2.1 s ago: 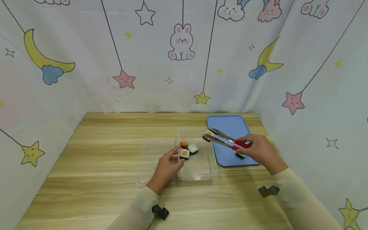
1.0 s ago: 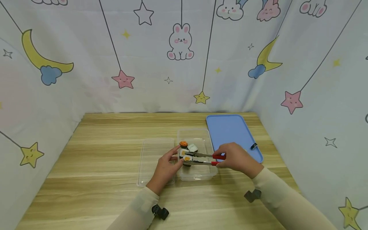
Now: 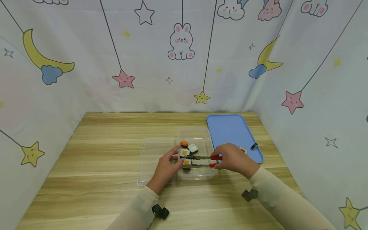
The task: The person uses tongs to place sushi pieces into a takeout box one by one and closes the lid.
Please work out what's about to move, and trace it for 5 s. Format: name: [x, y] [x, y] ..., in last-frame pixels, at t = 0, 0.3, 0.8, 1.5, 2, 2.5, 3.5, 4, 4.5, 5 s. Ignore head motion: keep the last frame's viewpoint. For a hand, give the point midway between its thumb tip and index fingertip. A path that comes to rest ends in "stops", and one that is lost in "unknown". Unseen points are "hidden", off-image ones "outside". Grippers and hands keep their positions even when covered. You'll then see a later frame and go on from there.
red-handled metal tongs: [206, 162] [206, 162] [215, 154] [256, 147] [259, 157] [260, 158] [258, 156] [255, 152] [251, 149] [245, 145]
square sushi with red center: [244, 151] [244, 151] [244, 151] [244, 151] [244, 151] [242, 152] [239, 149] [237, 145] [232, 142] [225, 139]
right hand: [209, 162] [209, 162] [217, 157] [257, 153] [261, 162] [261, 164] [259, 162] [256, 158] [252, 154] [247, 150]

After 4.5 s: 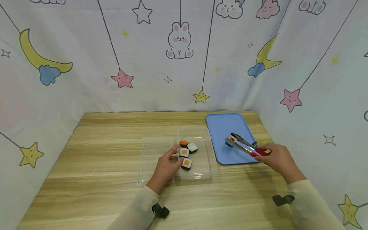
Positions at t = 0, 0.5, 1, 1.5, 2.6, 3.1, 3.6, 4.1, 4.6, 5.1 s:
red-handled metal tongs: [250, 148] [244, 144] [232, 143] [219, 150] [229, 143] [269, 152] [270, 154] [263, 152] [265, 153] [265, 154]
square sushi with red center: [231, 141] [224, 138] [212, 138] [199, 151] [197, 158] stops
right hand: [251, 153] [246, 148] [235, 148] [221, 153] [232, 147] [269, 156] [269, 160] [263, 158] [265, 160] [266, 160]

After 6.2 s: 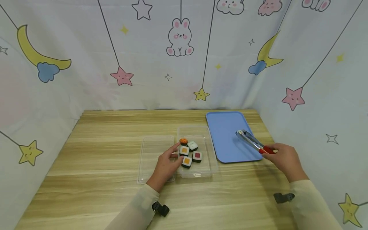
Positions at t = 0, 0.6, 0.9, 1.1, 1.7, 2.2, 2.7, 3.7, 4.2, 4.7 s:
red-handled metal tongs: [258, 146] [247, 140] [238, 137] [230, 135] [219, 138] [219, 138] [230, 136] [267, 141] [267, 144] [268, 146]
small round sushi roll: [239, 134] [229, 129] [217, 127] [210, 127] [199, 133] [191, 138] stops
right hand: [258, 151] [249, 145] [241, 141] [234, 141] [222, 142] [221, 142] [233, 141] [264, 146] [262, 149] [263, 149]

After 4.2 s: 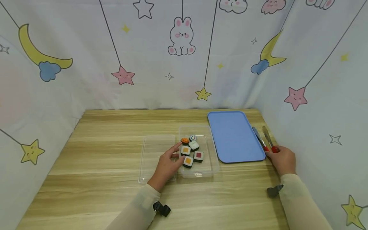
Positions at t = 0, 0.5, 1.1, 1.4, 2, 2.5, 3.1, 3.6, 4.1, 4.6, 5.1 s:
clear plastic lid: [158, 158] [158, 158] [158, 158] [158, 158] [159, 158] [159, 158] [157, 157] [156, 154] [160, 150] [168, 144] [175, 140]
left hand: [180, 149] [180, 149] [165, 143] [150, 143] [149, 145] [147, 146] [143, 144] [143, 142] [147, 138] [155, 133] [159, 130]
right hand: [265, 149] [266, 149] [223, 137] [172, 154] [161, 158] [161, 158] [160, 155] [161, 153] [168, 147] [180, 141] [188, 137]

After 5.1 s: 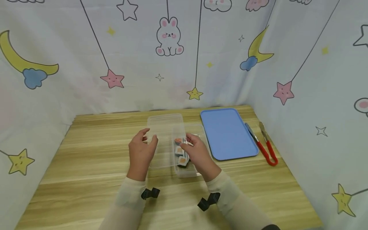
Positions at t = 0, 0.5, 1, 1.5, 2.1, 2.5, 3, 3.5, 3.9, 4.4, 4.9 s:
clear plastic lid: [167, 141] [171, 140] [173, 139] [174, 136] [177, 131] [178, 128] [178, 127] [180, 125] [180, 126] [181, 127] [183, 127]
left hand: [151, 132] [152, 132] [153, 132] [153, 130] [155, 129] [156, 129] [156, 129] stops
right hand: [180, 137] [183, 137] [185, 135] [188, 134] [192, 129] [192, 128] [193, 128] [195, 127] [197, 126] [200, 126] [203, 126]

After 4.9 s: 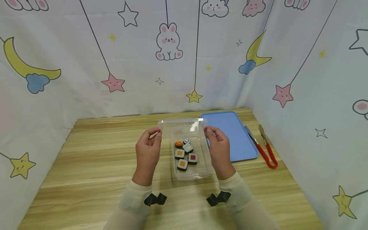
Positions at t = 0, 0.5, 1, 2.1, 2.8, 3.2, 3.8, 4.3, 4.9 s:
clear plastic lid: [182, 130] [184, 131] [185, 133] [189, 144] [190, 150] [190, 151] stops
left hand: [159, 131] [159, 131] [160, 135] [167, 148] [169, 151] [171, 153] [172, 155] [173, 156] [186, 146]
right hand: [203, 128] [202, 129] [205, 131] [205, 142] [205, 147] [205, 149] [205, 150] [204, 151] [188, 145]

